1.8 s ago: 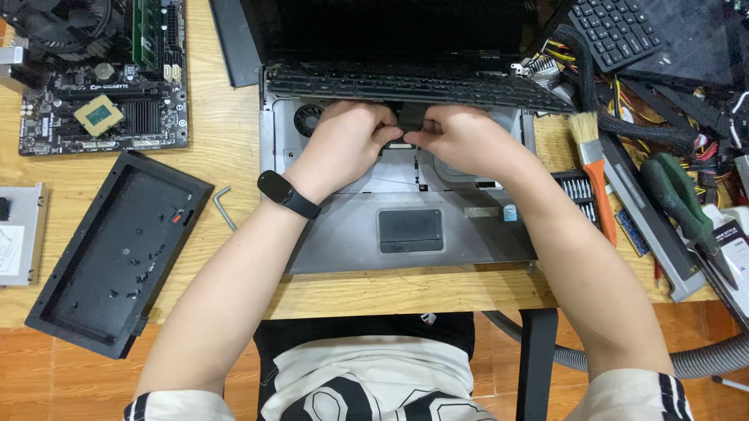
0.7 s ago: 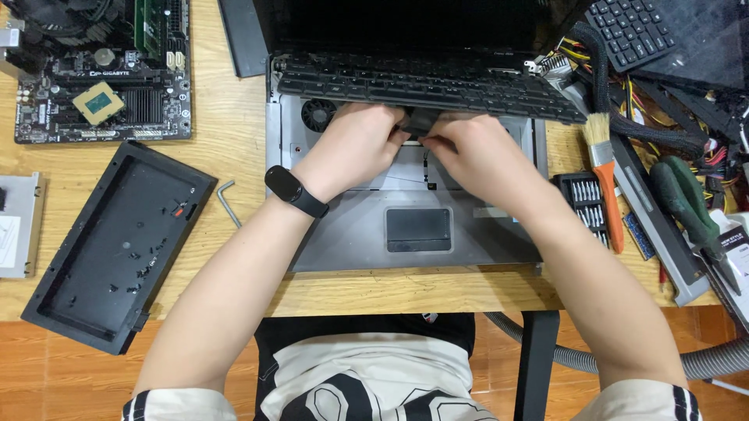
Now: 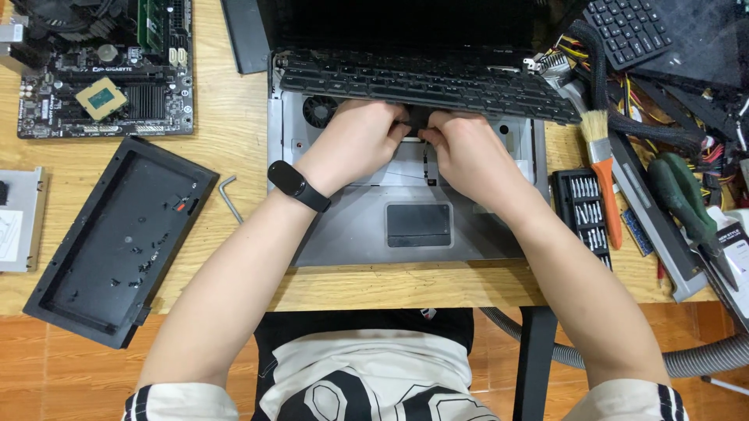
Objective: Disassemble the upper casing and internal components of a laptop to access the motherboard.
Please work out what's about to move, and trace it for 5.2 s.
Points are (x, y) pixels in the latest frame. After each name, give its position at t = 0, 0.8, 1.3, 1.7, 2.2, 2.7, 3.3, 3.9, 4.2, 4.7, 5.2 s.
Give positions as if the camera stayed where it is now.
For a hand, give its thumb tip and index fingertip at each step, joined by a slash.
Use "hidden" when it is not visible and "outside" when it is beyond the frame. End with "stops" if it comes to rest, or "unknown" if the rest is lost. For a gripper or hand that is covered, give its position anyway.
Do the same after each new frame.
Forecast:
black laptop keyboard: (426, 84) (427, 82) (426, 83) (426, 83) (428, 84) (426, 81) (424, 83) (429, 83) (401, 102) (411, 93) (411, 91)
left hand: (405, 128)/(407, 127) (395, 123)/(396, 128) (395, 128)/(397, 130) (392, 125)/(393, 128) (391, 123)/(407, 112) (394, 124)/(398, 123) (389, 110)/(395, 116) (403, 125)/(409, 105) (342, 155)/(339, 129) (292, 125)/(289, 128) (279, 96)/(275, 95)
right hand: (431, 135)/(433, 138) (411, 150)/(405, 136) (416, 145)/(403, 135) (415, 156)/(404, 129) (415, 156)/(407, 133) (412, 155)/(404, 134) (410, 152)/(405, 131) (555, 164)/(525, 161) (555, 100)/(529, 113) (533, 124)/(534, 97) (545, 113)/(540, 87)

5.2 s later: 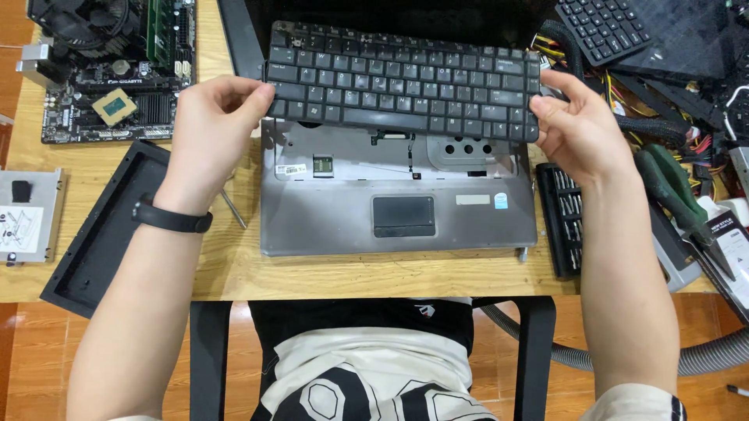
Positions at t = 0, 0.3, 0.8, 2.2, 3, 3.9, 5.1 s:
black laptop keyboard: (401, 83) (396, 99) (400, 123) (397, 131) (389, 120) (387, 103) (395, 101)
left hand: (269, 90)/(268, 91) (275, 124)/(266, 105) (282, 150)/(269, 131) (284, 164)/(266, 149) (317, 167)/(341, 120) (338, 149)/(338, 108) (379, 104)/(373, 73)
right hand: (540, 101)/(535, 76) (524, 114)/(529, 82) (516, 137)/(529, 101) (511, 143)/(523, 120) (448, 165)/(453, 115) (443, 158)/(450, 112) (444, 164)/(444, 132)

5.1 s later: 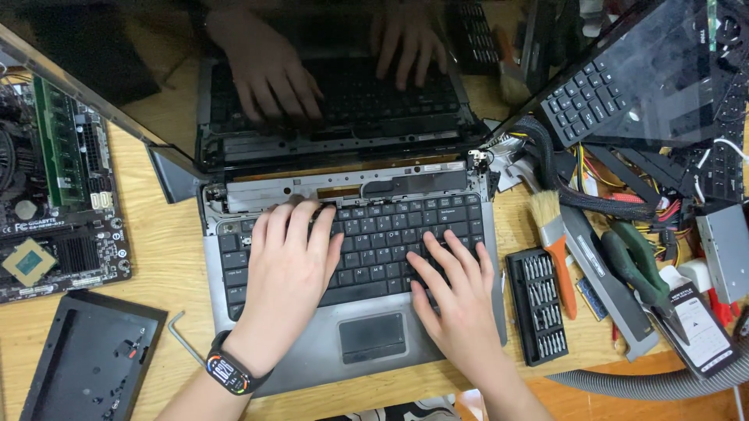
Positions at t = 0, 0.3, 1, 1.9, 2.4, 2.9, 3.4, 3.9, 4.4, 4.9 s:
black laptop keyboard: (355, 255) (353, 255) (355, 259) (363, 254) (360, 242) (350, 234) (337, 219) (349, 195) stops
long silver and black hinge cover strip: (588, 254) (588, 254) (588, 254) (588, 254) (588, 254) (588, 254) (588, 254) (588, 254) (595, 227) (608, 219)
left hand: (338, 239)/(328, 208) (336, 240)/(326, 209) (329, 274)/(332, 220) (343, 297)/(332, 245) (357, 295)/(345, 257) (356, 309)/(346, 266) (351, 313)/(335, 276) (341, 315)/(339, 295) (348, 323)/(348, 301) (353, 326)/(354, 305)
right hand: (414, 287)/(412, 256) (413, 287)/(411, 255) (420, 285)/(413, 260) (423, 279)/(418, 256) (408, 279)/(406, 256) (406, 272)/(409, 246) (394, 272)/(409, 243) (559, 290)/(573, 267) (601, 272)/(638, 265) (621, 288)/(645, 269)

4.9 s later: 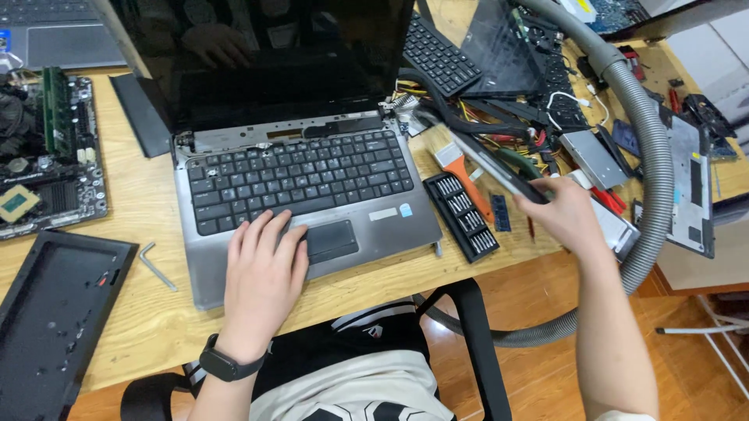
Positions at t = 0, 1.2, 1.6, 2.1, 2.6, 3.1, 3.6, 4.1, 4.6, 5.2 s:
black laptop keyboard: (300, 181) (300, 181) (300, 181) (300, 181) (300, 181) (300, 181) (300, 181) (300, 181) (288, 162) (289, 162)
long silver and black hinge cover strip: (491, 164) (262, 139) (241, 84) (246, 99) (271, 95) (368, 87) (325, 95) (269, 93) (285, 70) (308, 63)
left hand: (304, 246)/(301, 227) (262, 179)/(271, 159) (252, 114)/(257, 104) (220, 138)/(207, 111) (258, 180)/(249, 159) (262, 214)/(248, 139) (261, 213)/(254, 145) (264, 214)/(259, 136) (268, 156)/(250, 113) (251, 115)/(246, 132)
right hand: (517, 202)/(531, 189) (346, 177)/(339, 125) (322, 107)/(309, 64) (320, 116)/(302, 76) (350, 114)/(332, 74) (438, 142)/(421, 110) (392, 132)/(382, 98) (337, 111)/(325, 67) (362, 100)/(350, 54) (382, 100)/(376, 57)

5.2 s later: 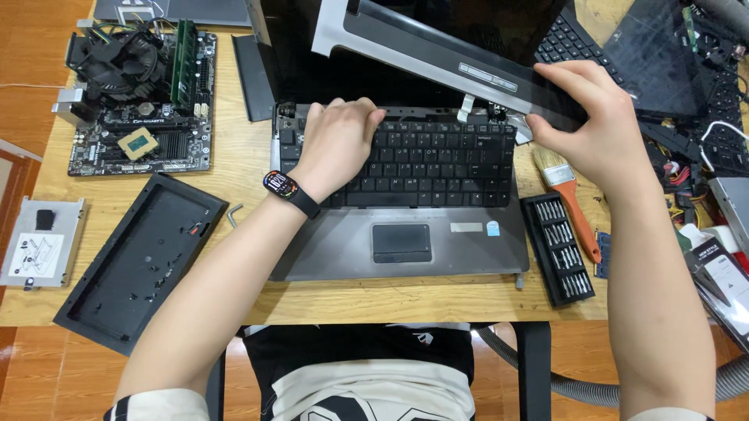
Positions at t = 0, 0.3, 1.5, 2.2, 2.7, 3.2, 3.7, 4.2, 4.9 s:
black laptop keyboard: (399, 164) (402, 167) (404, 170) (399, 161) (398, 168) (407, 144) (401, 136) stops
long silver and black hinge cover strip: (456, 68) (502, 99) (618, 181) stops
left hand: (381, 112)/(370, 127) (388, 142)/(380, 125) (367, 213)/(370, 142) (366, 205)/(374, 126) (358, 210)/(370, 133) (360, 170)/(363, 97) (357, 143)/(353, 123) (359, 140)/(355, 134) (356, 140)/(351, 133)
right hand: (530, 122)/(539, 74) (572, 157)/(582, 105) (476, 194)/(479, 139) (453, 145)/(455, 119) (457, 151)/(455, 126) (425, 212)/(420, 202) (405, 169)/(409, 161) (415, 165)/(413, 159) (396, 172)/(416, 172)

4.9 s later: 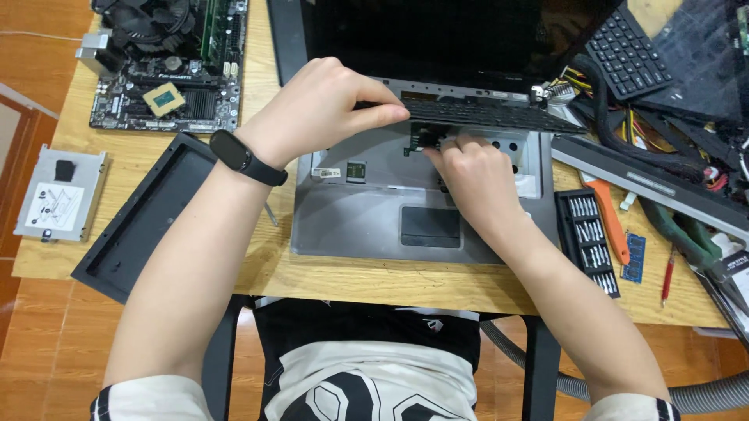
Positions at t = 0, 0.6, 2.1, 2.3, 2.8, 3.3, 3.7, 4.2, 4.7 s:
black laptop keyboard: (446, 111) (450, 109) (476, 87) (465, 88) (476, 86) (672, 166) outside outside outside
left hand: (403, 116)/(396, 109) (405, 115)/(397, 109) (379, 114)/(413, 83) (379, 120)/(410, 90) (380, 122)/(412, 89) (457, 203)/(507, 177) (438, 226)/(444, 182) (435, 227)/(442, 187) (431, 228)/(438, 189)
right hand: (431, 154)/(452, 156) (418, 146)/(444, 148) (442, 156)/(450, 126) (433, 136)/(434, 119) (435, 117)/(444, 102) (603, 184)/(578, 165) outside outside/(714, 154) (639, 208)/(657, 166)

